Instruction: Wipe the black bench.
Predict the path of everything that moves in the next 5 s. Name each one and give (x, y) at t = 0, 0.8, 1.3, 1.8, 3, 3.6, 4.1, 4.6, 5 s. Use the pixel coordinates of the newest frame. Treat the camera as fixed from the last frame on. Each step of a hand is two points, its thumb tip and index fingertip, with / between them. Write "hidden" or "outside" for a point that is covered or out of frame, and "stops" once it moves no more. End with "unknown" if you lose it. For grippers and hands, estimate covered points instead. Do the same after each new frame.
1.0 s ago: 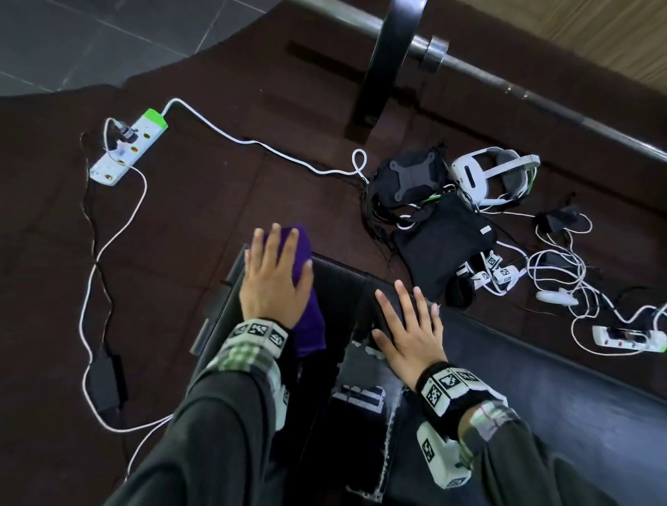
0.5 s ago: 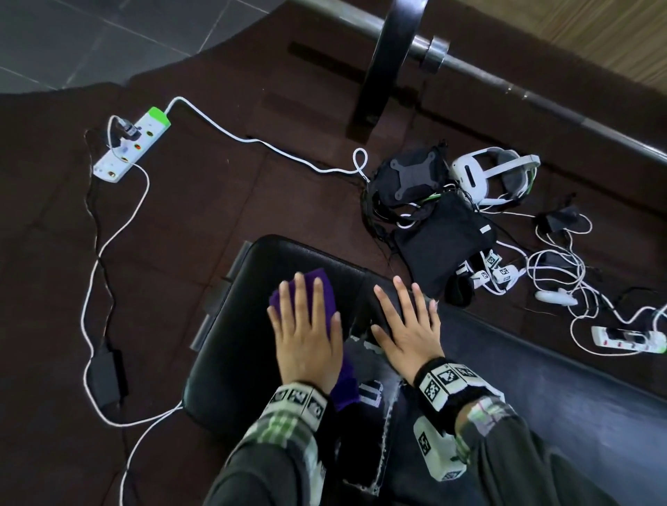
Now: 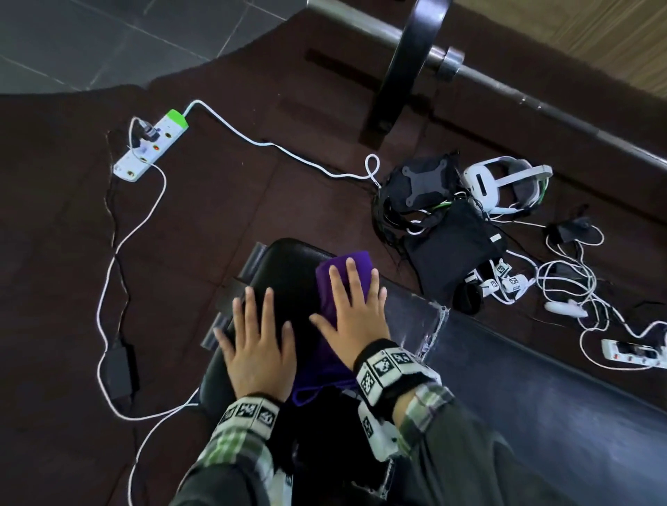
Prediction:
purple towel: (338, 321) (319, 290) (364, 301) (289, 279) (255, 348) (243, 374) (235, 405) (258, 428) (301, 443)
left hand: (287, 325)/(268, 294) (281, 328)/(264, 298) (284, 331)/(264, 298) (262, 299)/(243, 280) (251, 307)/(242, 289) (230, 331)/(220, 312) (209, 360)/(195, 344) (219, 399)/(179, 398) (266, 422)/(223, 429)
right hand: (312, 313)/(332, 269) (300, 243)/(298, 229) (341, 258)/(336, 249) (268, 250)/(259, 228) (326, 277)/(322, 246) (327, 277)/(323, 247) (327, 281)/(326, 246) (326, 327)/(312, 294) (327, 329)/(312, 293)

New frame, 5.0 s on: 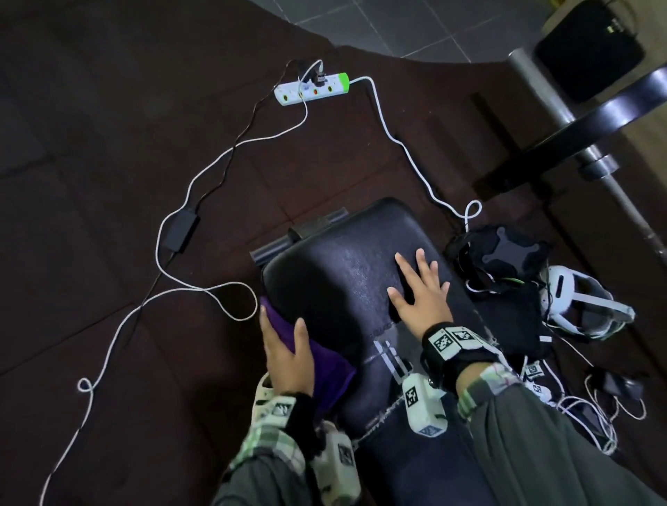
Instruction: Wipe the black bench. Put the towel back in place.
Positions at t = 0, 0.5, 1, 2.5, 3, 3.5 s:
purple towel: (313, 360) (329, 383) (344, 410) hidden hidden hidden
left hand: (299, 323)/(262, 306) (313, 345)/(273, 329) (328, 376)/(286, 359) unknown
right hand: (391, 288)/(398, 252) (395, 325)/(403, 284) (395, 341)/(407, 301) unknown

